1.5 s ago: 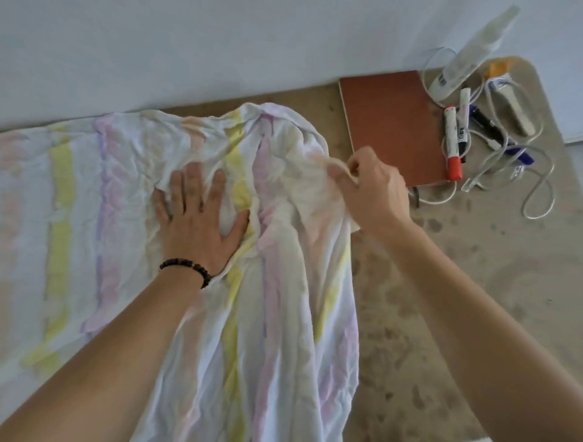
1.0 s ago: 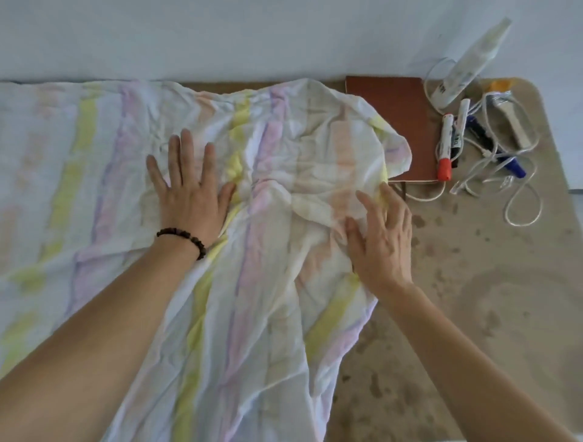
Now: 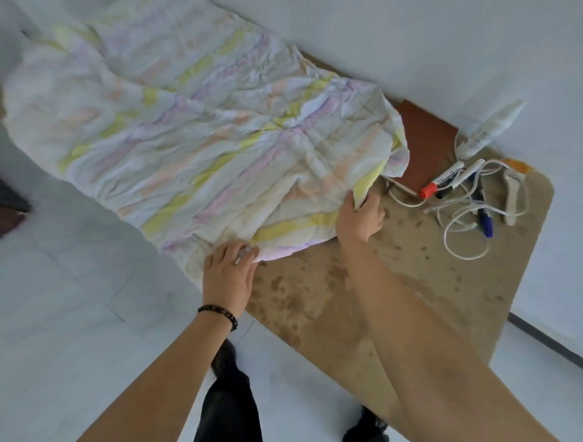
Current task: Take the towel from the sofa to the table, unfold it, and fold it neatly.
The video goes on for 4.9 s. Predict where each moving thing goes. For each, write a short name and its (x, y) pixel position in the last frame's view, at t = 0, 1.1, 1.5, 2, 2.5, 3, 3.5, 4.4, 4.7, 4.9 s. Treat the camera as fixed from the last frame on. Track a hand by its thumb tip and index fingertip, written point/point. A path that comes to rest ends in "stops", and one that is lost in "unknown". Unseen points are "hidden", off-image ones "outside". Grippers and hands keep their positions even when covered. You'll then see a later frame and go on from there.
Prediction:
white towel with pastel stripes: (196, 132) (232, 160) (257, 133) (284, 115) (341, 122) (338, 138) (327, 127) (301, 132) (282, 138) (292, 135)
left hand: (250, 263)/(252, 258) (297, 366)/(308, 367) (314, 391)/(309, 381) (325, 420)/(319, 397) (353, 399)/(302, 385) (349, 407)/(309, 396) (351, 398)/(356, 399) (333, 374)/(324, 366) (326, 382)/(331, 373) (324, 395)/(341, 373)
right hand: (351, 196)/(359, 197) (395, 260)/(388, 259) (378, 206)/(374, 211) unknown

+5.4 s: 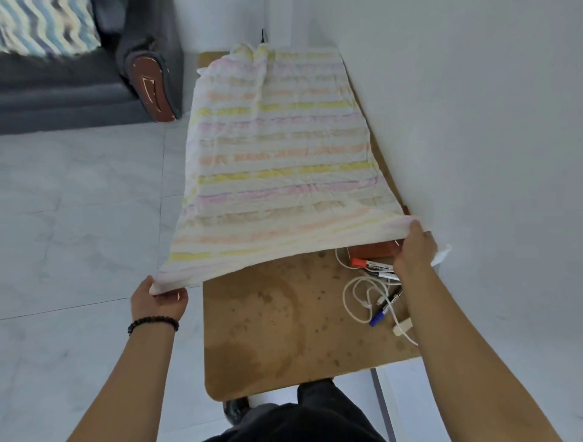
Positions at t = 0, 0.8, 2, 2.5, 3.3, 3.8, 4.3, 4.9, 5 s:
white towel with pastel stripes: (281, 150) (272, 158) (267, 148) (268, 135) (268, 116) (290, 123) (286, 132) (286, 117) (282, 120)
left hand: (160, 276)/(164, 270) (135, 294)/(135, 296) (145, 144)/(149, 141) unknown
right hand: (411, 222)/(407, 220) (394, 255)/(413, 248) (338, 110)/(351, 104) unknown

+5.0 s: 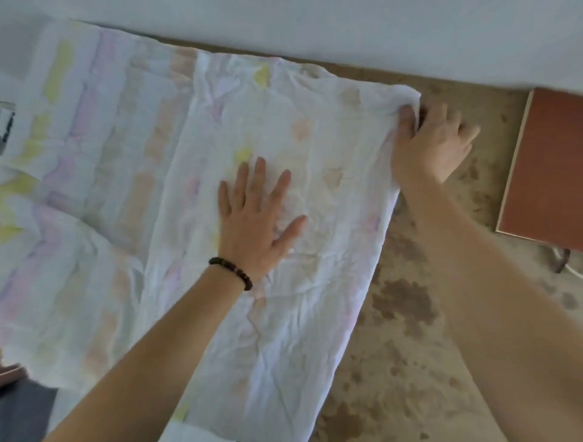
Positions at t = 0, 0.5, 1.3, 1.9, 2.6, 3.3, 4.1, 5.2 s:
white towel with pastel stripes: (196, 219) (211, 221) (211, 221) (211, 221) (211, 221) (199, 219) (199, 217) (208, 224)
left hand: (301, 215)/(283, 172) (245, 260)/(221, 228) (92, 343)/(59, 323) (76, 357)/(34, 343) (11, 331)/(15, 326) (128, 268)/(166, 278) (97, 206)/(128, 197) (182, 74)/(195, 70)
right hand: (413, 107)/(427, 111) (304, 252)/(321, 210) (187, 342)/(188, 297) (164, 352)/(167, 302) (130, 359)/(166, 302) (114, 396)/(135, 385) (74, 299)/(125, 304) (118, 252)/(144, 260)

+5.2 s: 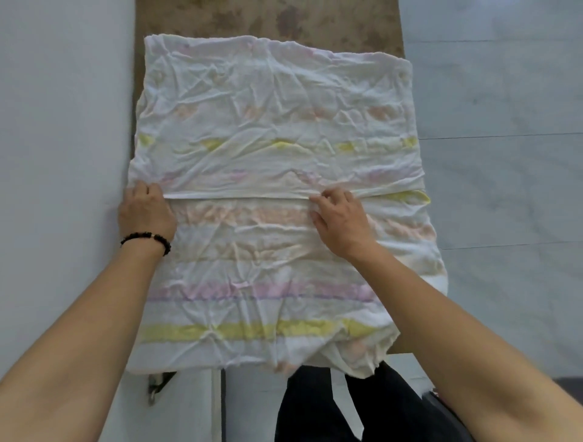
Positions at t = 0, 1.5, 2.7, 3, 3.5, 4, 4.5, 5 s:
white towel with pastel stripes: (278, 200) (289, 214) (293, 267) (322, 321) (329, 303) (298, 259) (286, 251) (360, 356)
left hand: (157, 206)/(152, 201) (277, 370)/(277, 376) outside/(252, 433) outside outside (301, 398)/(306, 396) (284, 372)/(301, 359) outside
right hand: (314, 214)/(315, 199) (389, 350)/(378, 343) outside/(501, 422) outside outside/(453, 440) outside/(445, 437) (463, 416)/(437, 407) outside

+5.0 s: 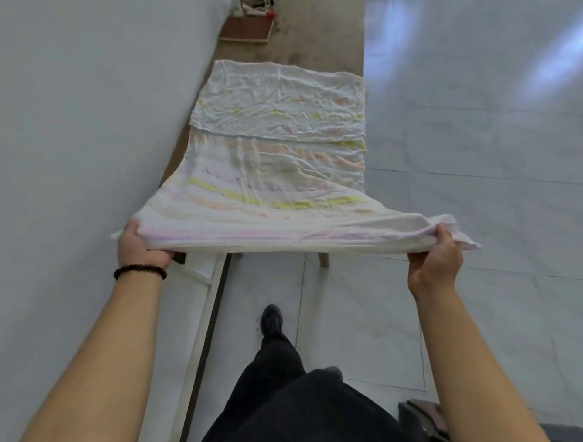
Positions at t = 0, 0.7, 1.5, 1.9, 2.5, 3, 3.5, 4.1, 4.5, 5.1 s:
white towel with pastel stripes: (278, 159) (285, 155) (278, 120) (285, 129) (281, 123) (281, 123) (281, 123) (271, 135) (278, 124) (307, 126)
left hand: (143, 216)/(153, 211) (115, 189)/(119, 179) (198, 50)/(201, 57) (212, 57)/(213, 60) (236, 119)/(227, 106) (248, 120)/(231, 111) (297, 123)/(276, 116) (348, 130)/(325, 125) (347, 130)/(325, 125) (376, 146)/(369, 166)
right hand: (436, 225)/(435, 220) (426, 208)/(424, 202) (385, 61)/(386, 60) (379, 65)/(381, 65) (294, 115)/(307, 100) (296, 138)/(305, 119) (339, 141)/(337, 126) (369, 94)/(372, 79) (379, 73)/(384, 75) (366, 94)/(358, 93)

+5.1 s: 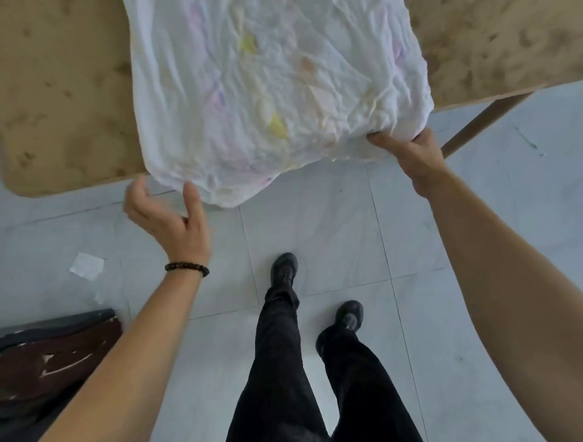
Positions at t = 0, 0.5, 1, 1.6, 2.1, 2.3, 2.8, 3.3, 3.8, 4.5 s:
white towel with pastel stripes: (273, 50) (281, 97) (279, 34) outside outside outside outside outside outside (273, 19)
left hand: (191, 182)/(146, 181) (246, 208)/(235, 198) (203, 288)/(205, 270) (114, 134)/(121, 111) outside (224, 30)/outside outside (232, 103)/(214, 69) (223, 131)/(208, 95) (133, 164)/(139, 152)
right hand: (368, 135)/(380, 119) (370, 190)/(367, 176) (457, 214)/(431, 200) (495, 9)/(475, 21) outside (289, 18)/outside (283, 1)/outside (312, 81)/(315, 33) (367, 93)/(384, 41) (490, 64)/(493, 71)

